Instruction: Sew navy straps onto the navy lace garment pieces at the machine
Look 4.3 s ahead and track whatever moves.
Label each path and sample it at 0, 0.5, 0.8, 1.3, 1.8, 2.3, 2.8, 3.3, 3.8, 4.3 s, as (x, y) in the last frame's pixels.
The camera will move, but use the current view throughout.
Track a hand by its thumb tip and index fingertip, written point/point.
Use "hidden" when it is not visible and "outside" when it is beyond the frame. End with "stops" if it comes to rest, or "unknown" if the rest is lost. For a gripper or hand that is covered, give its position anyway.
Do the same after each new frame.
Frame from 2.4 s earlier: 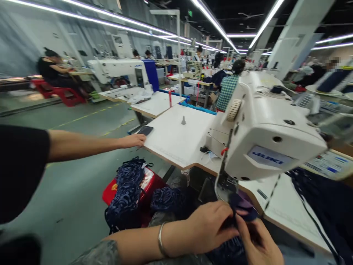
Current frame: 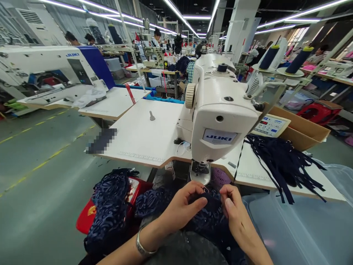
left hand: (207, 200)/(204, 200) (205, 195)/(203, 195) (205, 195)/(203, 197) (205, 194)/(203, 196) (205, 194)/(205, 195) (204, 194)/(203, 196) (203, 193)/(202, 195) (203, 195)/(203, 198) (203, 196)/(204, 200) (200, 191)/(198, 192)
right hand: (225, 196)/(220, 193) (227, 192)/(225, 187) (225, 192)/(220, 188) (226, 193)/(220, 185) (212, 208)/(208, 203) (212, 205)/(205, 197) (211, 206)/(204, 202) (211, 207)/(204, 198) (210, 206)/(203, 201) (223, 193)/(219, 187)

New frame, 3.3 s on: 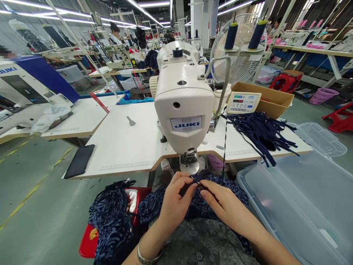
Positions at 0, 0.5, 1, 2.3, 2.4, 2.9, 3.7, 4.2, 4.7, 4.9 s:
navy lace garment piece: (199, 205) (199, 204) (206, 197) (205, 198) (205, 199) (206, 199) (206, 198) (206, 198) (211, 195) (210, 199)
left hand: (194, 184)/(195, 187) (194, 185)/(196, 188) (191, 181)/(190, 183) stops
right hand: (203, 192)/(196, 187) (202, 192)/(196, 189) (213, 176)/(209, 172) (219, 148)/(221, 146) (219, 148)/(220, 147) (219, 149)/(221, 146) (218, 149)/(219, 145) (217, 148)/(218, 144) stops

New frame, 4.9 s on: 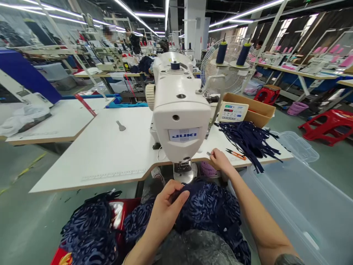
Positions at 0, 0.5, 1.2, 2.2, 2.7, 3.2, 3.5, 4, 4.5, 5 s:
navy lace garment piece: (205, 209) (194, 211) (193, 214) stops
left hand: (187, 191)/(183, 196) (188, 192)/(186, 195) (188, 195)/(187, 199) (188, 197)/(190, 202) (188, 196)/(187, 201) (187, 196)/(187, 200) (187, 196)/(188, 200) (187, 195)/(189, 199) stops
right hand: (208, 154)/(209, 150) (203, 193)/(194, 184) (201, 197)/(192, 187) (198, 198)/(190, 186) (196, 200)/(190, 186) (200, 198)/(192, 186) (198, 197)/(190, 186) (197, 194)/(189, 185) (204, 195)/(195, 184) (199, 195)/(190, 189)

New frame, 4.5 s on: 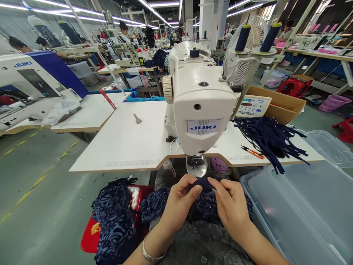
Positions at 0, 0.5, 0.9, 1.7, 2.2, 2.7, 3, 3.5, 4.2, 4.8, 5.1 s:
left hand: (201, 187)/(199, 190) (200, 187)/(200, 190) (200, 187)/(199, 189) (199, 187)/(197, 184) (199, 188)/(199, 187) (200, 189)/(200, 191) (202, 189)/(203, 193) (202, 190)/(202, 194) (201, 189)/(202, 191) (201, 189)/(201, 191) (206, 195)/(204, 200)
right hand: (218, 190)/(209, 178) (212, 189)/(203, 182) (218, 189)/(209, 180) (213, 191)/(203, 181) (212, 191)/(202, 182) (210, 193)/(201, 182) (210, 192)/(202, 181) (210, 192)/(204, 179) (213, 190)/(203, 180) (208, 193)/(205, 181) (209, 194)/(203, 182)

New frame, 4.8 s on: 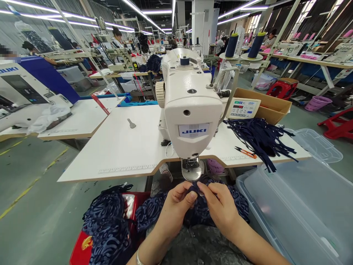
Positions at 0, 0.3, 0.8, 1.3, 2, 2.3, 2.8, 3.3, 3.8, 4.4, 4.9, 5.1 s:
navy lace garment piece: (200, 210) (202, 211) (209, 208) (211, 212) (209, 210) (207, 210) (206, 208) (206, 203) stops
small grey metal gauge: hidden hidden hidden hidden (216, 194) (212, 186) (200, 170) (196, 164) (192, 162) stops
left hand: (196, 192)/(197, 194) (201, 197)/(200, 203) (199, 196)/(202, 199) (206, 199)/(208, 207) (197, 196)/(202, 194) (186, 196)/(194, 194) (186, 185)/(198, 176) (191, 183)/(197, 175) (188, 184)/(196, 175) stops
right hand: (204, 196)/(200, 183) (205, 197)/(198, 184) (213, 184)/(208, 184) (212, 179)/(206, 180) (215, 198)/(214, 206) (211, 186)/(211, 195) (203, 172)/(202, 180) (208, 171)/(201, 166) (200, 170)/(193, 165) (200, 172)/(190, 166) (203, 173)/(192, 167) (204, 170)/(194, 164)

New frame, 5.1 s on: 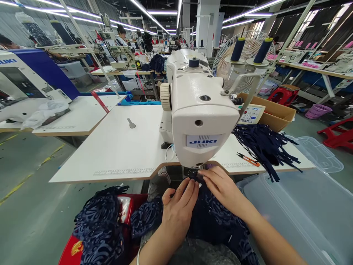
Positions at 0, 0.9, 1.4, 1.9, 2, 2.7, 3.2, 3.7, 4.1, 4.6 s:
navy lace garment piece: (210, 217) (210, 217) (210, 219) (216, 215) (218, 217) (212, 223) (209, 226) stops
orange thread snips: (249, 160) (249, 160) (249, 160) (249, 160) (249, 160) (244, 159) (216, 200) (210, 196) (210, 197) (225, 207)
small grey metal gauge: (200, 175) hidden hidden (217, 160) (222, 156) (225, 157) stops
left hand: (189, 194)/(199, 184) (190, 194)/(199, 184) (189, 195)/(200, 185) (191, 196)/(199, 191) (189, 196)/(194, 196) (187, 189)/(186, 191) (199, 195)/(194, 192) stops
right hand: (207, 179)/(197, 173) (203, 181)/(192, 174) (206, 184)/(195, 177) (220, 163)/(213, 158) (222, 157)/(218, 155) (245, 156)/(242, 158) (209, 203)/(207, 199) (208, 198)/(206, 193) (207, 200)/(205, 196) (213, 203)/(210, 199)

